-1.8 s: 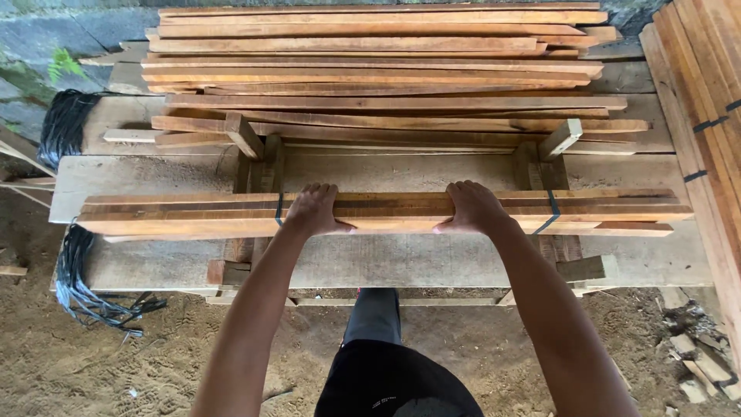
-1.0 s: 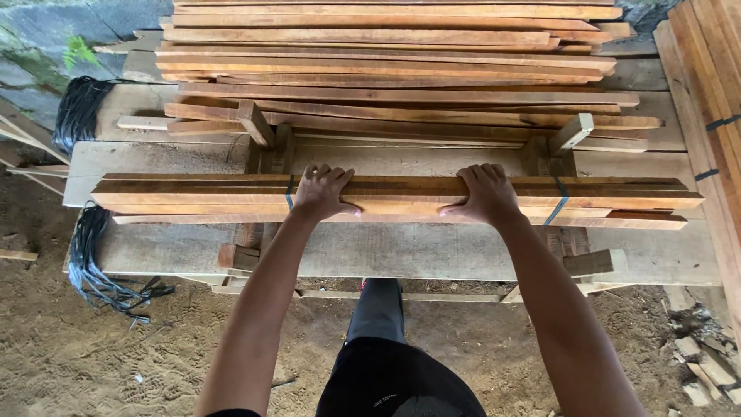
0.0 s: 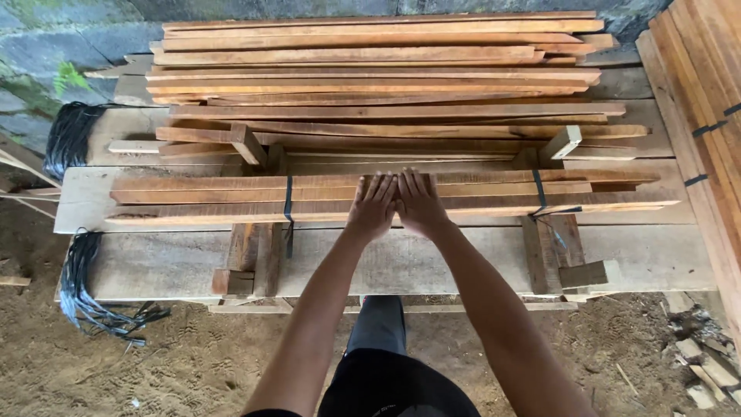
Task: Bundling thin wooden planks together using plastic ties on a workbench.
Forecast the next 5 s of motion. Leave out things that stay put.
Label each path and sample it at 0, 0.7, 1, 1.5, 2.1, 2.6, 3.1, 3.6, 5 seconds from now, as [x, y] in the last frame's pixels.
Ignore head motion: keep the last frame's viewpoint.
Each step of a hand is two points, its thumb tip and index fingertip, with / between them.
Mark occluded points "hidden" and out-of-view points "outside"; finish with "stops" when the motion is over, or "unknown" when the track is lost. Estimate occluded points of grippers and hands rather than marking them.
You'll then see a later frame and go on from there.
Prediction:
left hand: [392, 205]/[394, 179] [354, 219]/[344, 176] [327, 210]/[345, 177] [321, 200]/[345, 176] [319, 210]/[344, 178] [313, 206]/[324, 174] [378, 203]/[366, 162] [345, 206]/[333, 167] [350, 202]/[330, 171]
right hand: [397, 201]/[399, 177] [452, 230]/[463, 174] [474, 226]/[467, 176] [479, 218]/[470, 176] [476, 220]/[467, 178] [481, 209]/[478, 177] [409, 209]/[412, 162] [440, 206]/[439, 166] [447, 206]/[465, 178]

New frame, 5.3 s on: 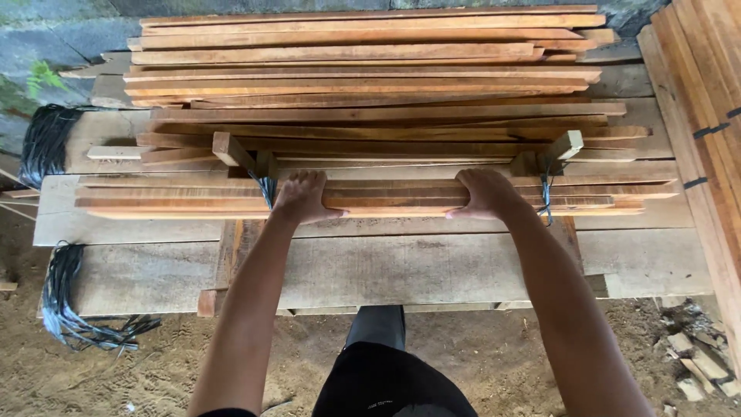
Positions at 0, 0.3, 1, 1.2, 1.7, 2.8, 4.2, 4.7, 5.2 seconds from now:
tied bundle of wooden planks: [384, 197] [388, 203] [387, 205] [389, 204] [387, 201] [387, 241] [385, 223] [388, 217] [388, 217]
left hand: [341, 218]/[321, 184] [339, 227]/[329, 185] [343, 222]/[330, 188] [343, 222]/[330, 189] [340, 224]/[327, 187] [344, 260]/[324, 224] [385, 224]/[382, 195] [355, 220]/[346, 194] [339, 212]/[327, 198]
right hand: [451, 217]/[461, 183] [456, 216]/[475, 183] [457, 219]/[482, 188] [457, 218]/[479, 186] [458, 218]/[478, 182] [462, 254]/[480, 225] [391, 223]/[397, 195] [437, 213]/[444, 183] [454, 199]/[466, 201]

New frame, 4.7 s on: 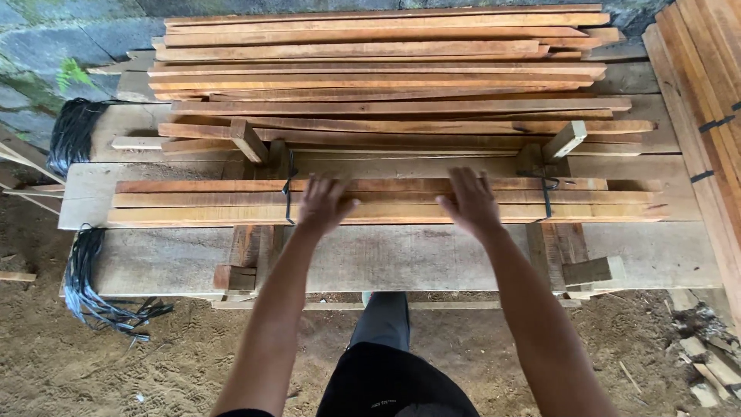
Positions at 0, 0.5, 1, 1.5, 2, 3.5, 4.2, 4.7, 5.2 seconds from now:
tied bundle of wooden planks: [390, 200] [391, 200] [396, 200] [388, 205] [388, 202] [404, 218] [535, 185] [725, 271] outside
left hand: [358, 203]/[350, 178] [342, 195]/[331, 180] [344, 194]/[335, 182] [344, 194]/[333, 181] [351, 196]/[340, 172] [321, 208]/[331, 219] [415, 163]/[402, 155] [576, 199]/[548, 193] outside
right hand: [439, 198]/[447, 169] [455, 185]/[467, 187] [458, 184]/[467, 187] [460, 185]/[467, 188] [460, 185]/[470, 185] [435, 231]/[456, 209] [607, 247]/[674, 199] [735, 343]/outside outside

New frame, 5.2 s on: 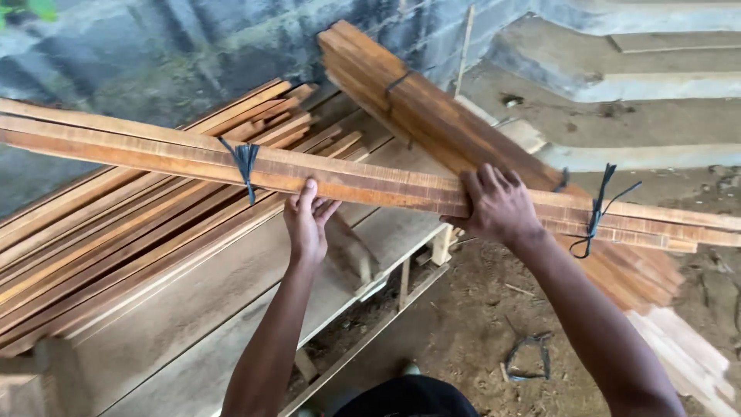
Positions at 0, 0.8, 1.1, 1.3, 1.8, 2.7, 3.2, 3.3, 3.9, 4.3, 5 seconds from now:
tied bundle of wooden planks: [394, 189] [454, 121] [470, 106] [481, 99] [483, 117] [484, 117] [483, 110] stops
left hand: [314, 179]/[310, 192] [401, 78]/[389, 97] [422, 57]/[408, 81] [438, 44]/[423, 73] [449, 83]/[428, 86] [456, 85]/[423, 73] [457, 79]/[423, 68] [455, 81]/[422, 69] [449, 94]/[428, 85] [419, 107]/[402, 89] [327, 169]/[311, 141]
right hand: [446, 218]/[466, 175] [492, 167]/[515, 137] [496, 144]/[519, 120] [503, 136]/[528, 117] [499, 143]/[521, 130] [498, 137]/[520, 127] [495, 136]/[517, 125] [494, 136]/[517, 125] [497, 95]/[516, 84] [455, 104]/[474, 73] [355, 175]/[360, 135]

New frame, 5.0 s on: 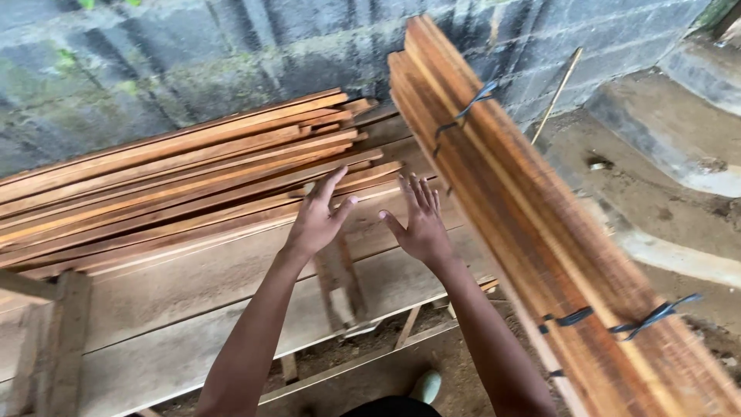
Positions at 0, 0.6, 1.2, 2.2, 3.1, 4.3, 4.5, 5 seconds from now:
thin light wooden plank: [174, 148] [174, 148] [174, 148] [174, 148] [174, 148] [171, 126] [174, 132] [177, 145]
left hand: [352, 204]/[346, 170] [179, 283]/[168, 254] [124, 279]/[115, 258] [67, 235]/[64, 218] [77, 207]/[73, 192] [69, 129]/[54, 125] [75, 141]/[59, 135] [77, 153]/[64, 142]
right hand: [379, 218]/[400, 178] [237, 269]/[249, 219] [195, 238]/[206, 202] [177, 198]/[193, 175] [189, 173]/[196, 153] [203, 101]/[206, 88] [200, 106]/[206, 94] [206, 120]/[215, 105]

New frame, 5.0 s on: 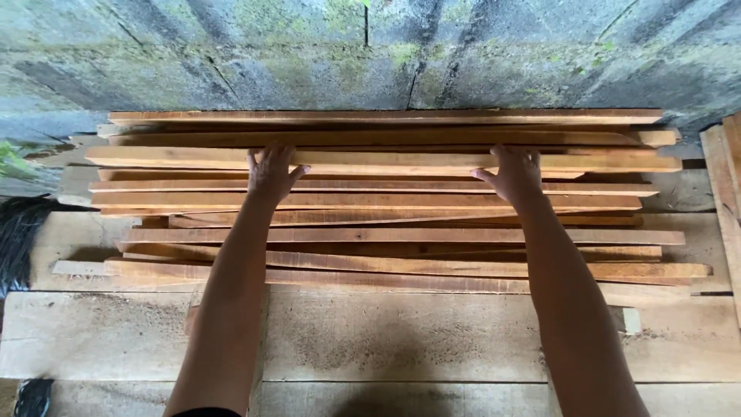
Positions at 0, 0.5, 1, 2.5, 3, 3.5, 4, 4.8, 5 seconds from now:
thin light wooden plank: [388, 162] [395, 199] [397, 236] [408, 324] [398, 317] [403, 315] [396, 317] [383, 311] [389, 313]
left hand: [305, 170]/[294, 150] [293, 215]/[285, 192] [269, 252]/[255, 240] [311, 365]/[297, 355] [315, 360]/[307, 342] [324, 341]/[314, 338] [319, 342]/[309, 336] [323, 326]/[307, 318] [319, 323]/[304, 312]
right hand: [477, 174]/[492, 152] [501, 218]/[507, 195] [532, 268]/[537, 253] [522, 361]/[532, 347] [494, 351]/[498, 330] [481, 343]/[499, 329] [474, 343]/[495, 330] [462, 350]/[481, 326] [465, 350]/[482, 326]

